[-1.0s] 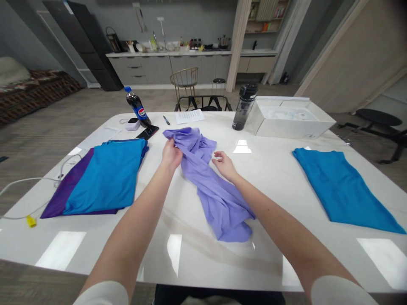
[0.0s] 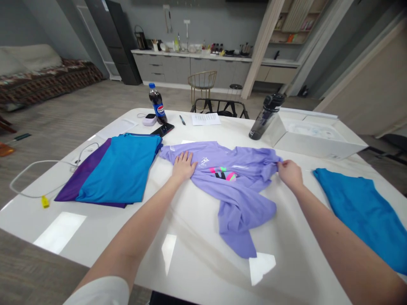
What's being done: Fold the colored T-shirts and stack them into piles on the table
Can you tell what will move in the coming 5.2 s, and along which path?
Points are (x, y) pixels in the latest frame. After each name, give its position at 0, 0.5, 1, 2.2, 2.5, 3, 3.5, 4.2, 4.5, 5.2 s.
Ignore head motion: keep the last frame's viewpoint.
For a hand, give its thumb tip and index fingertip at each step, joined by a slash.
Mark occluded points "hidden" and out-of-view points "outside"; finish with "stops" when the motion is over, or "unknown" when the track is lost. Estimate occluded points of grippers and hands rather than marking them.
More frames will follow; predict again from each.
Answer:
lavender T-shirt: (229, 185) (232, 185) (232, 177) (239, 169) (243, 178) (227, 187) (228, 224) (233, 219) (232, 216) (228, 204)
left hand: (196, 161)/(192, 153) (206, 157)/(202, 149) (212, 144)/(207, 138) (233, 174)/(239, 167) (248, 204)/(257, 197) (182, 243)/(191, 240) (176, 280)/(174, 278) (193, 264)/(187, 262) (199, 225)/(200, 216) (195, 166)/(187, 161)
right hand: (278, 163)/(279, 164) (255, 161)/(256, 157) (247, 151)/(251, 145) (264, 188)/(265, 189) (259, 210)/(259, 202) (243, 221)/(243, 214) outside/(273, 295) (308, 304)/outside (275, 254)/(274, 249) (259, 183)/(263, 176)

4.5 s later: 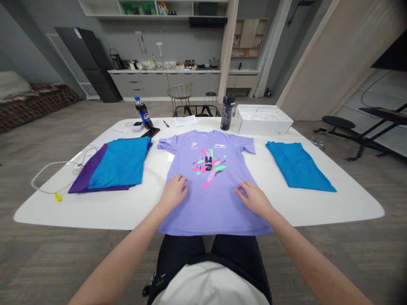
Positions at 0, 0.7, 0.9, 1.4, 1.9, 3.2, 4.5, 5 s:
lavender T-shirt: (209, 176) (209, 175) (209, 174) (209, 176) (208, 173) (204, 164) (202, 174) (202, 177)
left hand: (187, 186)/(187, 183) (180, 153)/(174, 151) (180, 149)/(175, 149) (180, 142)/(175, 140) (205, 133)/(204, 130) (204, 131)/(205, 139) (195, 149)/(198, 149) (187, 152)/(191, 151)
right hand: (237, 191)/(238, 191) (228, 156)/(231, 152) (231, 146)/(232, 144) (238, 142)/(241, 140) (250, 137)/(251, 136) (200, 121)/(199, 125) (208, 144)/(208, 142) (214, 164)/(215, 159)

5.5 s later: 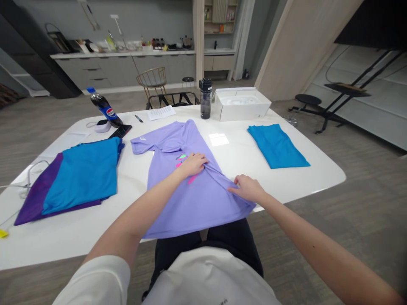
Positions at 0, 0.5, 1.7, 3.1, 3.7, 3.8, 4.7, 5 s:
lavender T-shirt: (188, 178) (190, 178) (183, 182) (185, 171) stops
left hand: (203, 165)/(208, 164) (212, 171)/(219, 166) (197, 222)/(206, 219) (170, 131)/(169, 132) (167, 121)/(165, 118) (174, 126)/(172, 121) (148, 136)/(143, 133) (140, 139)/(135, 140)
right hand: (229, 188)/(236, 186) (237, 197)/(236, 192) (225, 228)/(224, 220) (194, 121)/(194, 122) (194, 118)/(195, 117) (190, 119)/(192, 116) (185, 134)/(188, 130) (167, 127)/(165, 123)

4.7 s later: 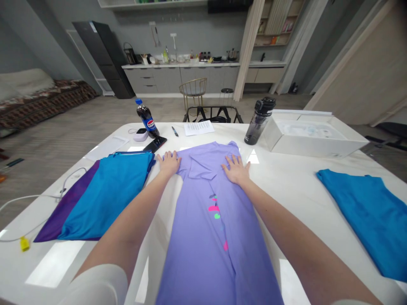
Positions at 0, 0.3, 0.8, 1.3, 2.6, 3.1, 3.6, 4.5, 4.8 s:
lavender T-shirt: (213, 212) (215, 213) (215, 209) (215, 213) (221, 217) (226, 228) (229, 241) (237, 233) (237, 232)
left hand: (180, 157)/(176, 151) (172, 158)/(167, 157) (206, 135)/(204, 138) (213, 151)/(215, 146) (216, 169)/(215, 161) (200, 222)/(192, 214) (177, 288)/(176, 280) outside outside/(238, 296)
right hand: (223, 163)/(227, 157) (204, 150)/(202, 144) (206, 140)/(205, 141) (229, 156)/(234, 154) (234, 170)/(235, 162) (218, 199)/(213, 192) (205, 215)/(203, 213) (247, 225)/(240, 219) (243, 266)/(235, 240)

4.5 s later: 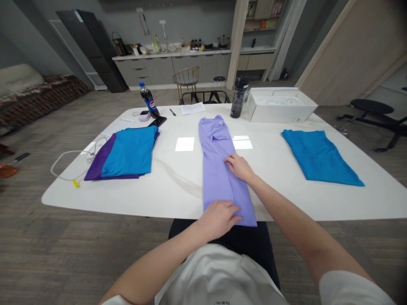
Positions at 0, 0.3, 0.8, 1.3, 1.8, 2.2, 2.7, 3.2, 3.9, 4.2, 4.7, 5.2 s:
left hand: (238, 213)/(238, 210) (215, 198)/(220, 192) (212, 200)/(218, 192) (204, 198)/(216, 197) (208, 199)/(218, 197) (208, 199)/(218, 195) (208, 200)/(217, 195) (210, 200)/(217, 195) (209, 201)/(217, 195) (209, 200)/(217, 195) (208, 200)/(217, 195) (201, 202)/(215, 203)
right hand: (228, 161)/(224, 161) (224, 180)/(220, 169) (224, 181)/(223, 169) stops

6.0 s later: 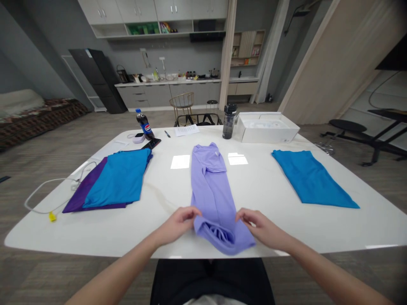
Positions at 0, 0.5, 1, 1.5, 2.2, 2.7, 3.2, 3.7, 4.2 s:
lavender T-shirt: (213, 195) (209, 171) (208, 158) (209, 167) (209, 165) (211, 196) (209, 204) (241, 198) (377, 186)
left hand: (200, 219)/(201, 220) (199, 163)/(195, 159) (197, 142)/(196, 133) (204, 160)/(201, 155) (205, 165)/(205, 165) (206, 213)/(201, 216) (204, 175)/(199, 171) (243, 169)/(241, 166) (354, 146)/(345, 139)
right hand: (239, 223)/(236, 224) (219, 162)/(220, 164) (220, 146)/(217, 138) (217, 157)/(218, 153) (221, 162)/(226, 166) (232, 222)/(239, 224) (219, 177)/(224, 174) (275, 181)/(270, 180) outside

